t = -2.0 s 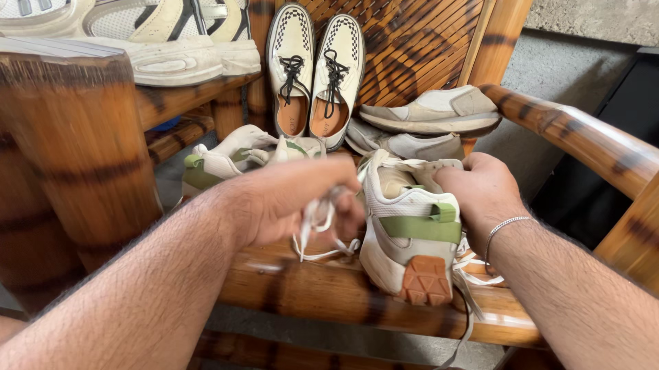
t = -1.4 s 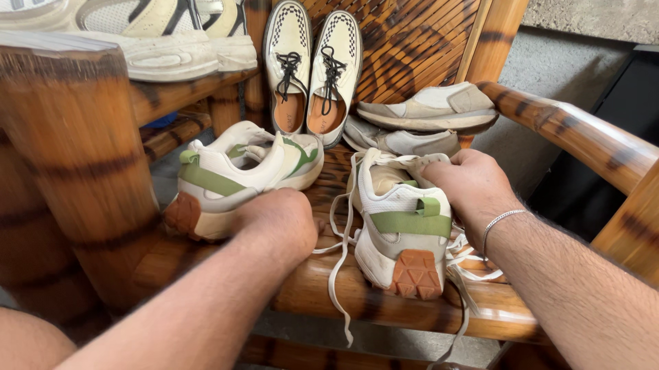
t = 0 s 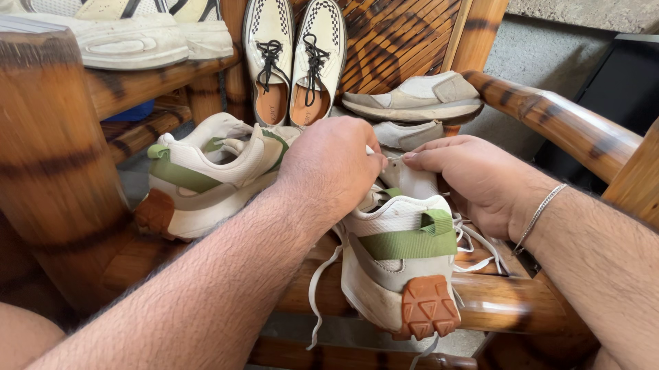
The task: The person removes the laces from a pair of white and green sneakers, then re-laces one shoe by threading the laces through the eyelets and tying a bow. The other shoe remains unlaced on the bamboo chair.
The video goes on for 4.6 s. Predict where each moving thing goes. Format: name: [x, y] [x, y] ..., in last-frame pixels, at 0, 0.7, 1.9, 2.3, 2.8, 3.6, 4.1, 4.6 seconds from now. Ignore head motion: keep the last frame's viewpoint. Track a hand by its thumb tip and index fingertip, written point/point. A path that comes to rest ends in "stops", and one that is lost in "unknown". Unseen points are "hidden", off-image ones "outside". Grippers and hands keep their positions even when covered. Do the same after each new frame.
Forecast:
white and green sneaker: [399, 245] [402, 241] [404, 241] [404, 241] [400, 239] [335, 216] stops
white shoelace: [335, 242] [334, 250] [332, 255] [331, 259] [333, 255] [418, 172] [438, 119] [391, 173]
left hand: [380, 162]/[369, 162] [382, 163]/[381, 161] [386, 165]/[377, 151] [370, 166]/[374, 163] [373, 172]/[374, 161] [297, 140]/[298, 116] [299, 148]/[272, 116] [299, 155]/[284, 145]
right hand: [410, 157]/[398, 167] [415, 155]/[400, 165] [388, 164]/[380, 168] [410, 158]/[395, 159] [407, 150]/[397, 155] [460, 126]/[473, 140] [498, 104]/[495, 108] [406, 182]/[413, 193]

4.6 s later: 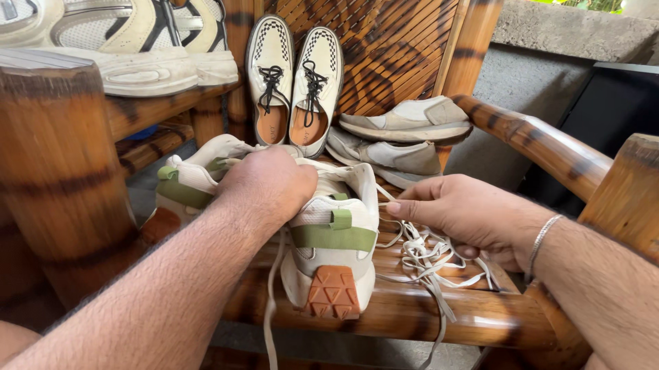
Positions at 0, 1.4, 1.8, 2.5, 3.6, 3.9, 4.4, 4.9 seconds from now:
white and green sneaker: [332, 236] [352, 244] [354, 241] [353, 242] [356, 241] stops
white shoelace: [386, 197] [328, 167] [444, 201] [393, 174] [335, 173] [294, 269] [289, 260] [288, 253]
left hand: [300, 180]/[286, 170] [303, 147]/[284, 133] [333, 188]/[318, 177] [324, 172]/[316, 188] [326, 170]/[320, 181] [304, 149]/[326, 175] [331, 164]/[337, 168] [330, 171]/[333, 176]
right hand: [400, 205]/[407, 216] [465, 182]/[474, 192] [454, 172]/[447, 172] [379, 126]/[379, 115] [339, 177]/[345, 172] [338, 178]/[345, 169] [343, 180]/[351, 161] [348, 183]/[360, 161]

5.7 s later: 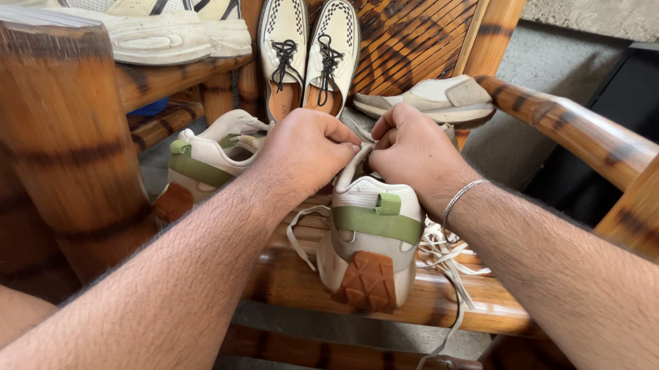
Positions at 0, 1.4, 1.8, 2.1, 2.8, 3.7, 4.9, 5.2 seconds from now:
white and green sneaker: [371, 226] [384, 217] [399, 211] [390, 210] [392, 201] [388, 200] [393, 225] [395, 224]
white shoelace: [355, 146] [336, 119] [334, 164] [338, 177] [324, 97] [345, 181] [371, 156] [402, 159]
left hand: [351, 151]/[352, 145] [277, 80]/[283, 80] [310, 117]/[309, 141] [348, 155]/[338, 170] [270, 52]/[247, 72] [324, 178]/[325, 188] [377, 131]/[374, 133] [389, 151]/[392, 152]
right hand: [375, 159]/[381, 138] [429, 163]/[447, 158] [429, 159]/[443, 166] [416, 162]/[419, 180] [425, 159]/[435, 152] [421, 148]/[427, 151] [413, 163]/[414, 170] [418, 162]/[416, 173]

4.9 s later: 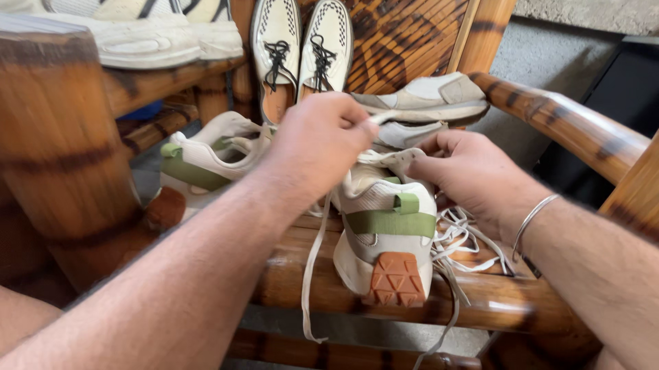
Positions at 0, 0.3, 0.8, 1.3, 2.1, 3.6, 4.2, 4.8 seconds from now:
white and green sneaker: [386, 224] [388, 223] [387, 225] [384, 226] [388, 230] [383, 221] [361, 211] [350, 209]
white shoelace: [360, 156] [392, 158] [310, 268] [309, 266] [310, 271] [391, 152] [356, 145] [433, 145]
left hand: [365, 131]/[363, 133] [378, 151]/[382, 152] [387, 157]/[384, 159] [385, 159]/[382, 162] [394, 167]/[383, 160] [345, 176]/[332, 124] [327, 164]/[300, 139] [313, 146]/[298, 142]
right hand: [402, 161]/[404, 169] [408, 161]/[406, 171] [405, 165]/[403, 172] [403, 164]/[400, 164] [402, 167]/[399, 164] [459, 135]/[457, 138] [420, 168]/[418, 179] [513, 140]/[509, 146]

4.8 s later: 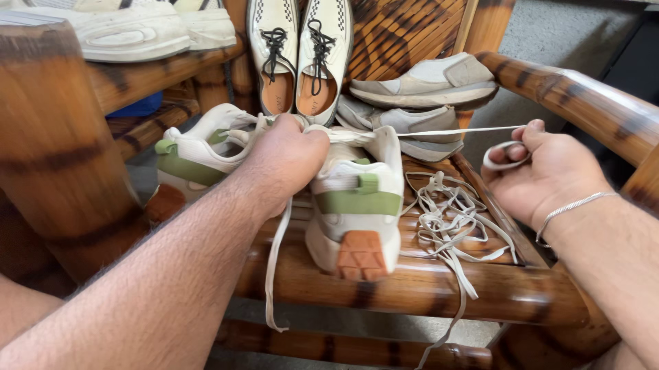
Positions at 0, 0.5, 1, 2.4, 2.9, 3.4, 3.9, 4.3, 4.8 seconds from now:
white and green sneaker: [356, 201] [363, 201] [361, 201] [371, 204] [372, 204] [372, 201] [368, 204] [369, 197] [380, 200]
white shoelace: [443, 133] [352, 139] [353, 135] [299, 217] [299, 217] [305, 211] [307, 214] [319, 109] [302, 112]
left hand: [316, 137]/[301, 134] [331, 144]/[304, 127] [326, 143]/[319, 140] [338, 128]/[342, 133] [347, 131]/[351, 139] [347, 129]/[350, 138] [348, 128]/[348, 128] [271, 55]/[271, 45] outside/[239, 25]
right hand: [528, 124]/[524, 130] [482, 165]/[459, 161] [413, 119]/[410, 118] [347, 141]/[356, 127] [350, 139]/[357, 126] [356, 139]/[360, 114] [352, 140]/[368, 117] [383, 154]/[397, 124] [405, 155]/[408, 166]

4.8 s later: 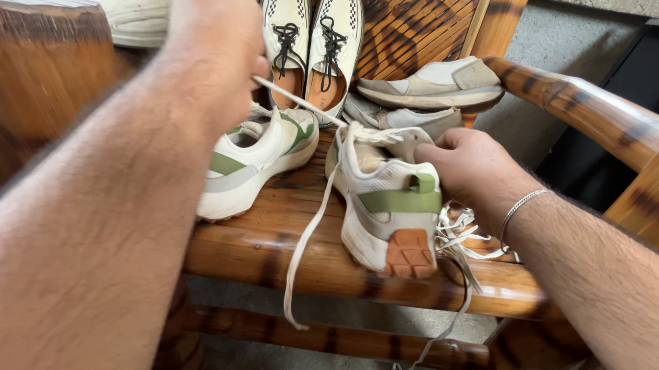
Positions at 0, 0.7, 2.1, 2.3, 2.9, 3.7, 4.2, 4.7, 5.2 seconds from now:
white and green sneaker: [387, 197] [408, 197] [404, 215] [400, 214] stops
white shoelace: [314, 109] [349, 197] [362, 127] [407, 147] [433, 124] [408, 117] [421, 154] [418, 155] [406, 153]
left hand: outside/[257, 23] [354, 197]/[361, 207] [363, 89]/[383, 94] [397, 110]/[401, 110] [427, 144]/[419, 160] [408, 137]/[406, 135] [409, 155]/[397, 168] [410, 156]/[403, 163] [368, 109]/[367, 112]
right hand: [413, 155]/[415, 166] [433, 148]/[433, 145] [431, 156]/[434, 157] [440, 127]/[434, 141] [442, 118]/[436, 124] [428, 156]/[429, 166] [440, 155]/[433, 166] [435, 145]/[419, 160] [468, 134]/[461, 139]

